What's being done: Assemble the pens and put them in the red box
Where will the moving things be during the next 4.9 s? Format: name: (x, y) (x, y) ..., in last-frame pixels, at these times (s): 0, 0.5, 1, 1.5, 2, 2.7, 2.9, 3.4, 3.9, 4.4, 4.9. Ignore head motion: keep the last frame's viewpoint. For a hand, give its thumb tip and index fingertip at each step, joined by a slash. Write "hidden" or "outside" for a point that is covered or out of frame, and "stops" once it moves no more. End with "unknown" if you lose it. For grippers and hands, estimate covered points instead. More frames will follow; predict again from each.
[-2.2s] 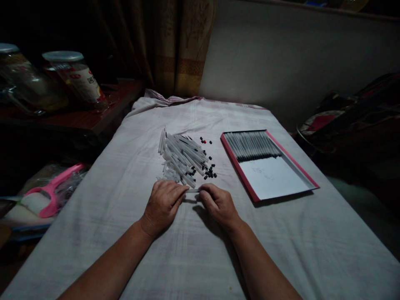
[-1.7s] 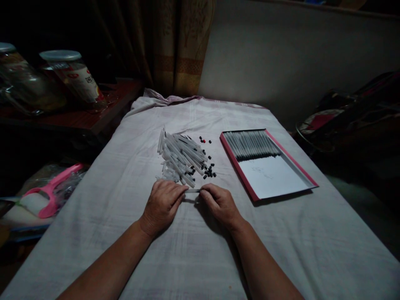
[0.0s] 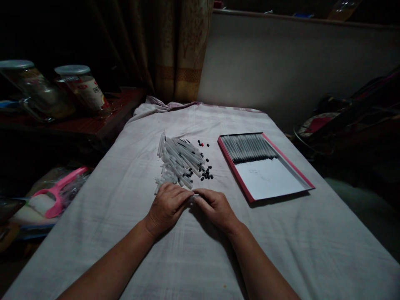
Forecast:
translucent gel pen: (194, 196) (213, 181) (209, 189) (205, 194) (201, 202) (220, 177) (245, 145) (234, 146) hidden hidden hidden
left hand: (189, 201)/(193, 194) (188, 180)/(189, 179) (187, 192)/(189, 190) (189, 196)/(191, 194) (190, 201)/(191, 202) (186, 193)/(186, 181) (186, 189)/(186, 182) stops
right hand: (197, 198)/(192, 195) (224, 184)/(222, 187) (228, 189)/(223, 191) (219, 195)/(215, 194) (212, 203)/(206, 206) (231, 179)/(225, 179) (249, 149)/(246, 150) (237, 147)/(237, 149) (208, 152)/(208, 154) (200, 164)/(201, 163) (207, 163)/(206, 164)

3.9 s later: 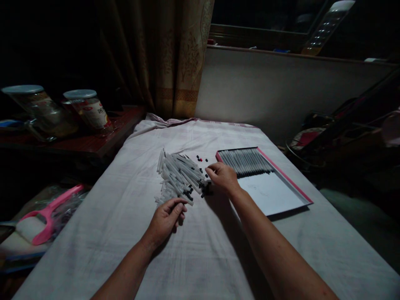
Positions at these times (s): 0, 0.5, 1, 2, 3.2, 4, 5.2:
right hand: (208, 168)/(207, 170) (200, 180)/(201, 179) (207, 179)/(206, 180) (205, 184)/(206, 185) (225, 186)/(222, 189) (230, 186)/(227, 189) (204, 206)/(201, 207)

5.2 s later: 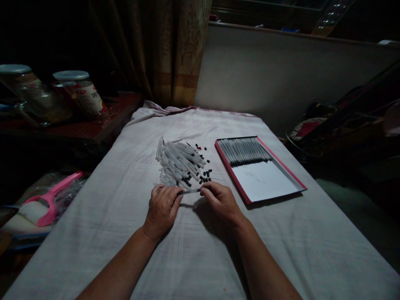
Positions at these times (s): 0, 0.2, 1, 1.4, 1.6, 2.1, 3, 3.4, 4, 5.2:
translucent gel pen: (189, 191) (189, 192) (190, 191) (190, 192) (192, 194) (194, 197) (201, 194) (204, 191) (201, 191) (193, 194)
clear pen cap: hidden hidden hidden hidden hidden hidden hidden (156, 181) (169, 187) (173, 192)
left hand: (181, 196)/(184, 192) (181, 196)/(184, 192) (182, 197)/(184, 192) (182, 197)/(184, 193) (183, 198)/(186, 194) (186, 201)/(189, 198) (155, 190)/(157, 187) (154, 184)/(156, 180) (170, 189)/(166, 181) (176, 192)/(175, 190)
right hand: (202, 190)/(199, 192) (202, 192)/(199, 192) (203, 193)/(199, 191) (202, 194)/(199, 195) (203, 194)/(204, 201) (200, 199)/(195, 195) (214, 195)/(211, 192) (216, 192)/(213, 192) (216, 194)/(210, 192) (209, 198)/(204, 196)

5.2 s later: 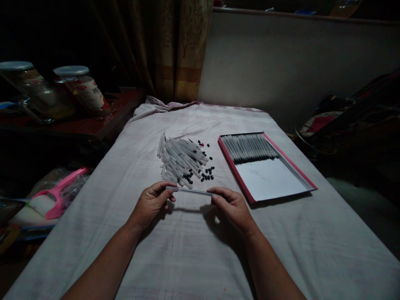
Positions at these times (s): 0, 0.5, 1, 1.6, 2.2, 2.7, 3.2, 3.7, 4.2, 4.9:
translucent gel pen: (193, 192) (193, 198) (190, 197) (247, 144) (238, 147) hidden hidden hidden hidden hidden
translucent gel pen: hidden hidden hidden hidden hidden hidden (166, 183) (175, 183) stops
clear pen cap: (173, 189) (178, 195) (176, 194) hidden hidden hidden hidden hidden hidden hidden
left hand: (176, 190)/(176, 188) (183, 195)/(181, 193) (183, 196)/(181, 195) (166, 178)/(163, 173) (163, 176)/(161, 173) (161, 176)/(160, 173) (168, 183)/(168, 176) (171, 188)/(173, 184) stops
right hand: (210, 196)/(205, 193) (206, 203)/(199, 201) (203, 202)/(195, 202) (250, 148)/(248, 149) (241, 148)/(240, 150) (203, 156)/(204, 155) (213, 164)/(210, 167) (203, 170)/(201, 173) (199, 172)/(202, 168) (215, 168)/(213, 168)

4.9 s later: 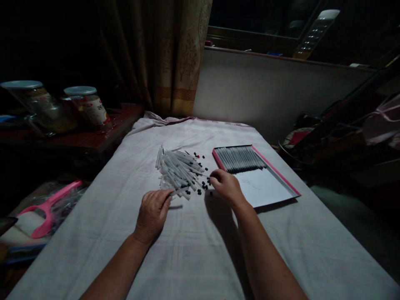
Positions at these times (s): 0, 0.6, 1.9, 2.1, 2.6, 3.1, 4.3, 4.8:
translucent gel pen: (176, 192) (176, 191) (183, 196) (189, 198) (189, 199) (191, 201) (191, 202) (192, 205)
left hand: (170, 198)/(173, 193) (169, 197)/(171, 192) (176, 203)/(180, 197) (179, 205)/(182, 198) (179, 205)/(183, 199) (180, 206)/(185, 201) (180, 207)/(185, 202) (181, 209)/(186, 204)
right hand: (212, 178)/(209, 178) (223, 173)/(223, 175) (208, 194)/(204, 191) (202, 197)/(199, 194) (201, 200)/(197, 196) (202, 202)/(199, 202) (203, 204)/(200, 204) (202, 202)/(207, 216)

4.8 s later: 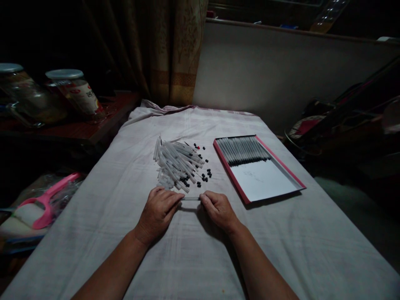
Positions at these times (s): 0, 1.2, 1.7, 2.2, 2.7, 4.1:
translucent gel pen: (191, 198) (198, 186) (196, 186) (190, 190) (194, 188) (191, 200)
clear pen cap: hidden (165, 184) (166, 185) (170, 189) (168, 189) (175, 200)
left hand: (179, 202)/(185, 197) (163, 188)/(164, 183) (162, 187)/(164, 183) (166, 190)/(170, 186) (168, 192)/(168, 187) (178, 202)/(178, 199)
right hand: (201, 196)/(206, 209) (211, 189)/(209, 191) (211, 190)/(209, 189) (207, 193)/(205, 191) (209, 191)/(208, 190) (207, 201)/(203, 202)

